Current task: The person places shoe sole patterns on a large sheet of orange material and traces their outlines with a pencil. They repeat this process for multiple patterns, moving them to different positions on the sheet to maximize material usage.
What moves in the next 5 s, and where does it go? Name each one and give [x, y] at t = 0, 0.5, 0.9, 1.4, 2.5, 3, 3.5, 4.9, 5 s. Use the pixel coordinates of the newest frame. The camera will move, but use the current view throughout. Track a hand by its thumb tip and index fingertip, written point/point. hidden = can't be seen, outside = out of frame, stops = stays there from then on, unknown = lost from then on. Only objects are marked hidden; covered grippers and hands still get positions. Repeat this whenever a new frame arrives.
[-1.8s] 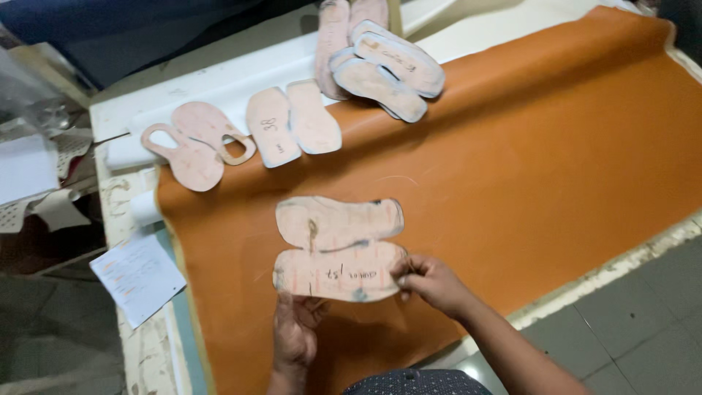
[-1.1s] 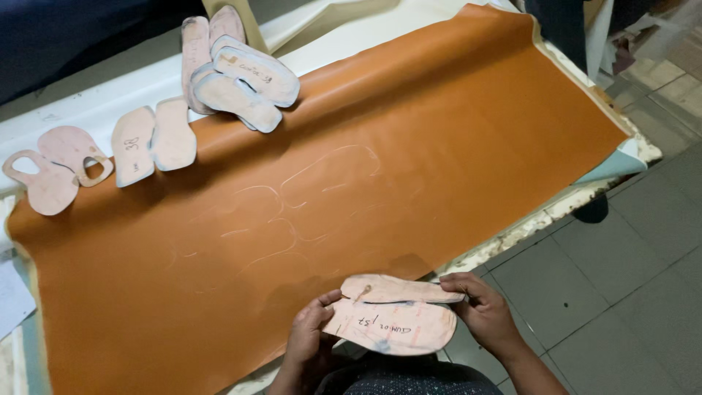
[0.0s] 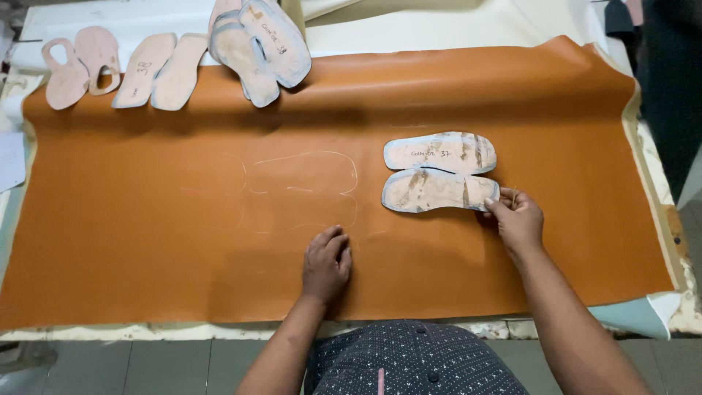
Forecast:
size 37 paired sole pattern: [440, 172] [418, 184] stops
thin yellow pencil: [509, 200] [485, 204] [482, 212] [480, 212] [480, 211] [480, 213] [480, 212] hidden hidden
left hand: [347, 249]/[344, 237] [369, 227]/[359, 208] [366, 226]/[359, 213] [365, 227]/[359, 214] [363, 227]/[352, 214] [364, 227]/[359, 217] [364, 229]/[358, 211] [436, 264]/[423, 241] [437, 263]/[424, 241]
right hand: [488, 198]/[496, 191] [465, 209]/[476, 203] [471, 220]/[476, 207] [469, 223]/[474, 198] [470, 225]/[474, 201] [469, 226]/[473, 202] [470, 226]/[473, 202] [359, 208]/[362, 206] [358, 208]/[361, 206]

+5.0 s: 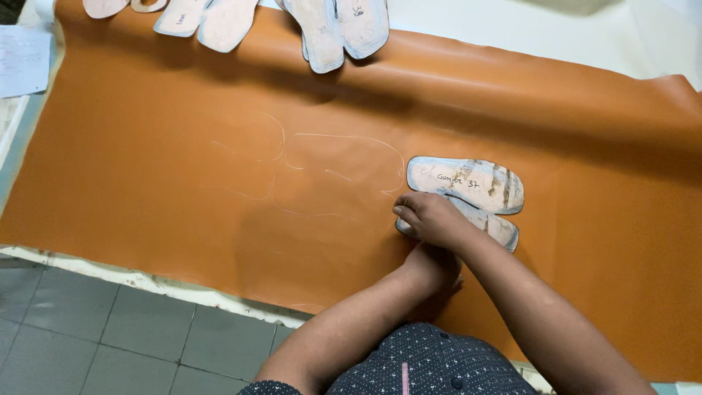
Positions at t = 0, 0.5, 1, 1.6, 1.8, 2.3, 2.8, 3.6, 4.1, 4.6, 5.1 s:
thin yellow pencil: hidden hidden hidden hidden [539, 184] [507, 215] [518, 260] [492, 224] [476, 202] [478, 202] [530, 233]
left hand: [462, 286]/[453, 258] [458, 269]/[455, 232] [456, 273]/[455, 236] [454, 271]/[453, 234] [452, 273]/[454, 233] [454, 272]/[454, 232] [466, 227]/[458, 230] [461, 192]/[461, 219] [441, 243]/[458, 228] [437, 243]/[455, 228] [436, 239]/[454, 224]
right hand: [396, 210]/[399, 206] [435, 189]/[436, 187] [411, 159]/[415, 157] [505, 159]/[510, 157] [528, 183]/[532, 180] [509, 216]/[508, 213] [512, 261]/[515, 257] [411, 239]/[412, 236] [477, 205]/[472, 201] [472, 203]/[473, 201] [518, 233]/[519, 233]

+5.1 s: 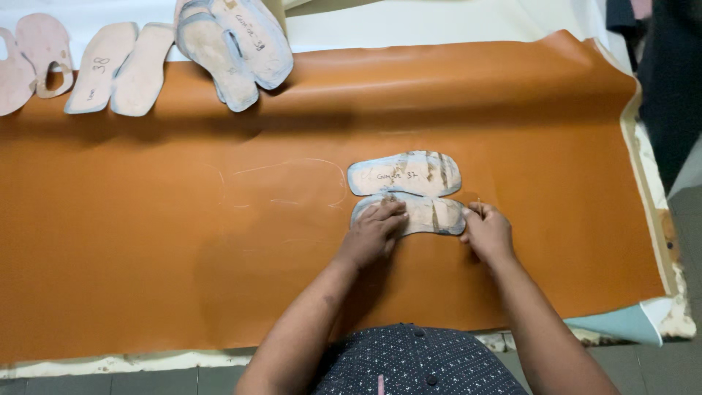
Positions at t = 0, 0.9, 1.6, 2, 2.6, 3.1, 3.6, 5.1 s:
size 37 paired sole pattern: [407, 194] [546, 263] [540, 263] stops
thin yellow pencil: [478, 204] [612, 282] [609, 286] stops
left hand: [395, 235]/[407, 216] [482, 310]/[469, 279] [481, 307]/[474, 283] stops
right hand: [467, 208]/[469, 207] [590, 291]/[605, 276] [595, 294]/[598, 271] [592, 296]/[592, 271] stops

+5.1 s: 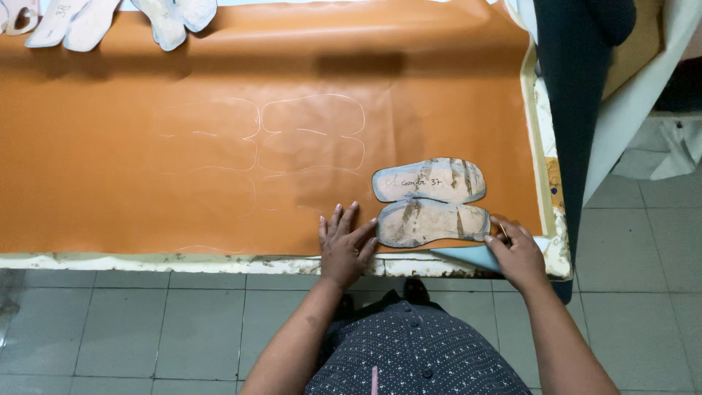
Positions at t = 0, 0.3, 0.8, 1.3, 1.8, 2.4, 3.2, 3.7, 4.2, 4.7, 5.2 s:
size 37 paired sole pattern: [431, 202] [432, 201] [433, 203] [359, 206] [300, 211] [262, 189] stops
thin yellow pencil: [503, 232] [503, 230] [509, 231] [412, 237] [412, 202] [412, 161] [396, 165] [403, 150] [395, 127] [369, 164] [306, 183]
large orange sheet: [250, 129] [250, 129] [250, 129] [261, 140] [269, 141] [277, 145] [281, 148] [284, 149] [286, 154] [293, 151] [273, 139]
left hand: [376, 241]/[375, 221] [377, 242]/[376, 221] [372, 241]/[372, 220] [228, 258]/[227, 250] [229, 241]/[245, 238] [233, 247]/[248, 251] [234, 252]/[251, 259] [234, 251]/[251, 259] [235, 253]/[253, 259] [237, 249]/[253, 254] [142, 231]/[161, 226]
right hand: [486, 238]/[493, 219] [487, 238]/[495, 220] [487, 234]/[491, 225] [401, 244]/[398, 248] [339, 256]/[340, 254] [398, 153]/[391, 158] [383, 165]/[387, 164] [386, 149]/[389, 148] [381, 125]/[386, 126] [371, 146]/[363, 150] [326, 224]/[344, 204]

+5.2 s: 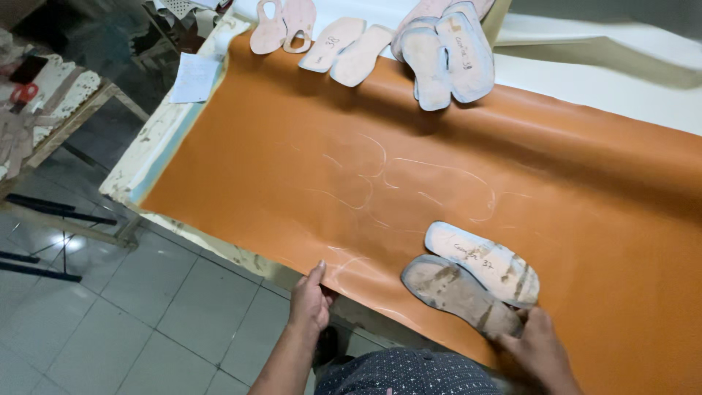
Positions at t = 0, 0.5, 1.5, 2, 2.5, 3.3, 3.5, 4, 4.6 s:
size 37 paired sole pattern: [472, 278] [314, 196] [314, 196] [314, 196] [314, 196] [232, 166] [210, 145] stops
thin yellow pencil: [504, 286] [428, 278] hidden hidden [394, 314] [323, 213] [366, 141] hidden hidden
large orange sheet: [450, 208] [438, 207] [441, 226] [432, 244] [420, 245] [420, 245] [420, 245] [389, 239] [393, 251]
size 38 paired sole pattern: [347, 50] [347, 50] [347, 50] [347, 50] [347, 50] [347, 50] [347, 50] [347, 50] [395, 71]
stack of blue-edged sole patterns: [446, 57] [446, 57] [446, 57] [446, 57] [446, 57] [446, 57] [446, 57] [484, 125] [467, 65]
left hand: [321, 262]/[333, 261] [300, 258]/[308, 261] [252, 265]/[256, 255] [246, 292]/[250, 285] [238, 247]/[230, 227] [229, 212]/[250, 177] [241, 160]/[246, 135] [239, 73]/[241, 58] [231, 150]/[233, 152]
right hand: [497, 330]/[521, 315] [416, 277]/[414, 284] outside outside [372, 321]/[398, 311] [306, 218]/[314, 225] [352, 144]/[370, 142] [484, 143]/[493, 148] [380, 76]/[390, 85]

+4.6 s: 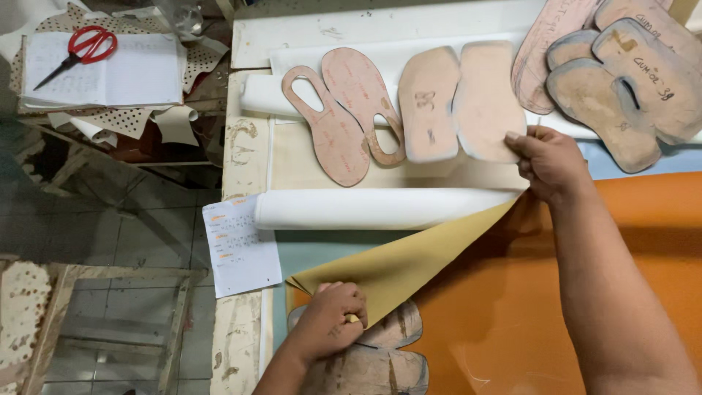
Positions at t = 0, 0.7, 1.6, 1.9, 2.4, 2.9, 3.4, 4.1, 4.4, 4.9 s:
size 37 paired sole pattern: [367, 353] [367, 353] [367, 353] [367, 353] [367, 353] [357, 360] [426, 282] [375, 304] [387, 289] [365, 293]
thin yellow pencil: hidden hidden [598, 157] [606, 125] [606, 158] [458, 343] [512, 289] [484, 298] [473, 301] [459, 298]
large orange sheet: [521, 302] [521, 307] [522, 300] [508, 282] [505, 295] stops
size 38 paired sole pattern: [461, 103] [462, 70] stops
white material roll: [384, 208] [430, 198] [468, 153] [459, 137] [454, 142] [451, 153] stops
left hand: [358, 325]/[359, 325] [361, 329]/[363, 327] [358, 325]/[363, 319] [336, 266]/[343, 258] [338, 221]/[336, 210] [384, 366]/[366, 314] [319, 337]/[306, 311] [384, 321]/[391, 327] [351, 327]/[346, 323] [319, 323]/[311, 303]
right hand: [502, 136]/[501, 137] [462, 190]/[459, 171] [611, 165]/[628, 116] [596, 136]/[635, 114] [588, 160]/[640, 124] [432, 357]/[436, 347] [478, 289]/[477, 291] [433, 330]/[435, 316] [449, 304]/[454, 292] [440, 304]/[449, 284]

